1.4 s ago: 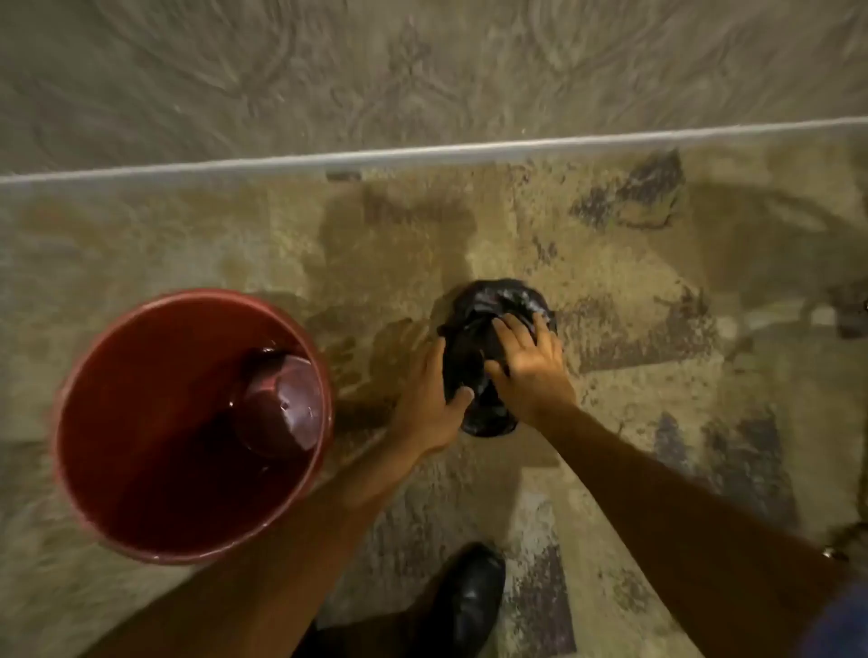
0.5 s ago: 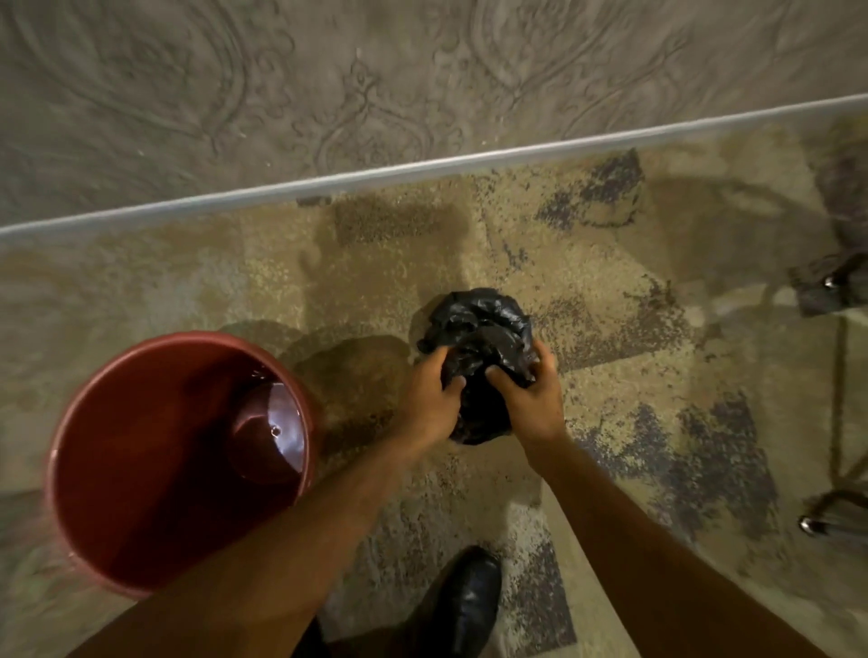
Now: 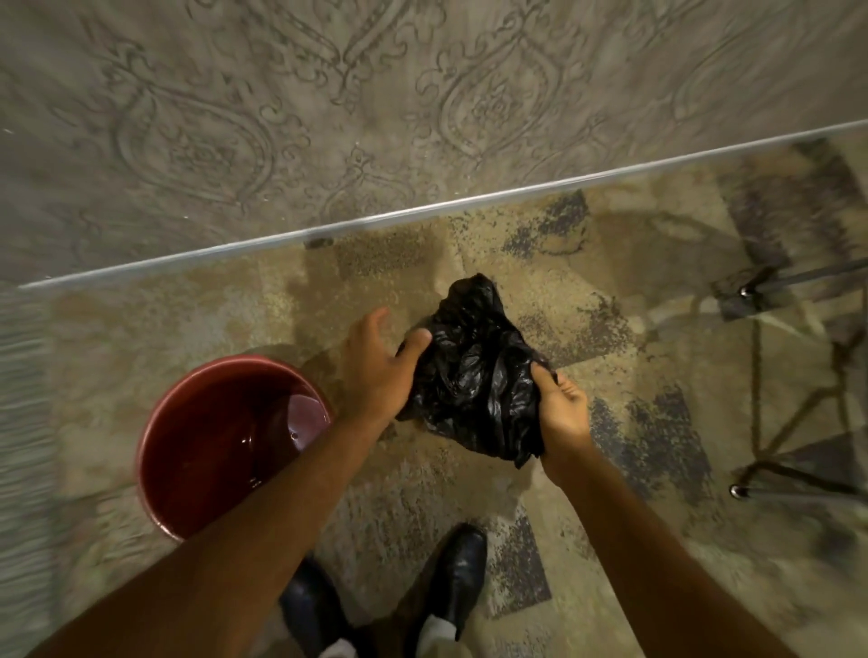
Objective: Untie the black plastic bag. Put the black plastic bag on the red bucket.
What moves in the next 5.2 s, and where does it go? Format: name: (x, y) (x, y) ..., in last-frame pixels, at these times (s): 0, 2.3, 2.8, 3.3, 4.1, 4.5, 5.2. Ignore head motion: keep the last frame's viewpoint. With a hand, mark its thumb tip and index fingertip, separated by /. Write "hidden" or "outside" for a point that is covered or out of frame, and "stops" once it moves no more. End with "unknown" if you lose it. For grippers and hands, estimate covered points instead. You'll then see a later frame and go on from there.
black plastic bin liner: (477, 377) (529, 368) (495, 417) (485, 391) (429, 354) (260, 393) (95, 576)
left hand: (425, 328)/(392, 308) (547, 532)/(633, 493) (355, 312)/(374, 221) (362, 335)/(394, 271) (266, 353)/(281, 260) (92, 425)/(67, 327) outside

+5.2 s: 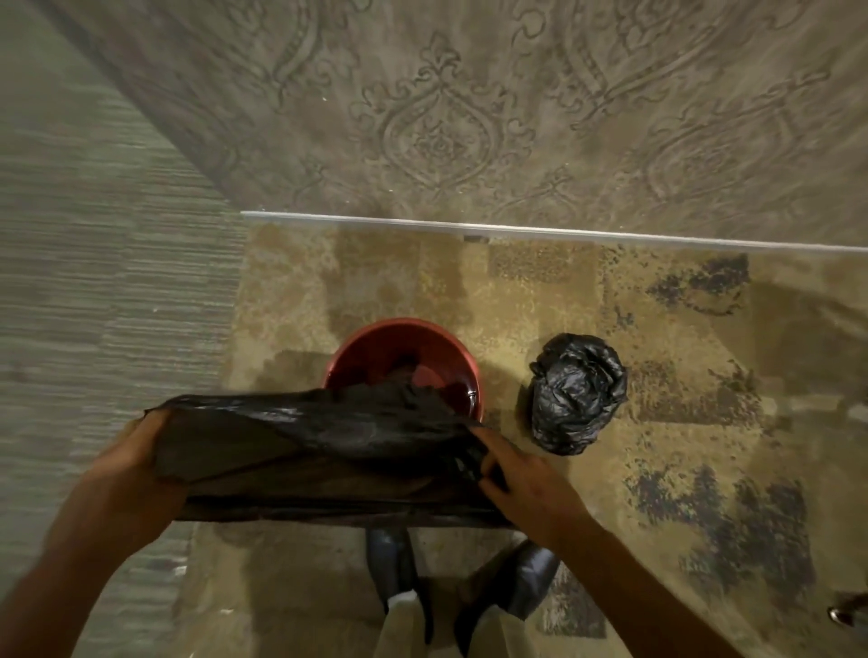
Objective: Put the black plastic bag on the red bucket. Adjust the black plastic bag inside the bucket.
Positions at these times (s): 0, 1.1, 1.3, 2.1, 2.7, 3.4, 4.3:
black plastic bin liner: (339, 454) (414, 402) (401, 390) (403, 381) (405, 392) (416, 395) (420, 386)
left hand: (179, 475)/(197, 406) (311, 414)/(319, 371) (310, 396)/(309, 357) (321, 408)/(331, 394) (345, 462)/(326, 426) (352, 451)/(354, 444) (408, 430)/(403, 387)
right hand: (481, 477)/(471, 418) (498, 415)/(504, 356) (483, 385)/(484, 340) (486, 370)/(473, 367) (473, 454)/(479, 439) (472, 444)/(485, 435) (425, 427)/(419, 404)

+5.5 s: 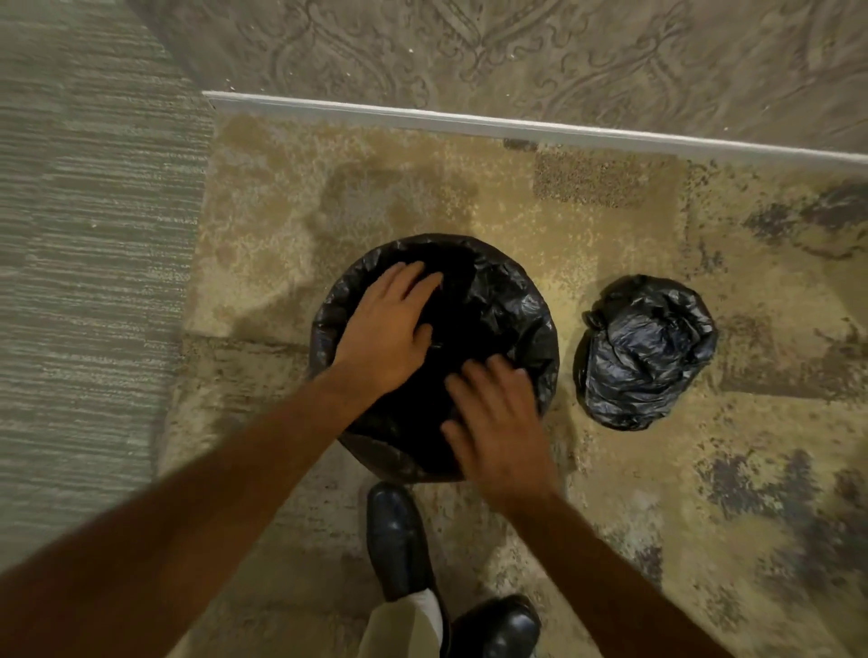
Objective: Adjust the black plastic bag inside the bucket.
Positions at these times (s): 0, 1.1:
black plastic bin liner: (441, 353) (426, 142)
red plastic bucket: (434, 358) (423, 142)
left hand: (425, 323)/(433, 269) (334, 172)/(330, 147)
right hand: (449, 418)/(457, 376) (508, 181)/(526, 164)

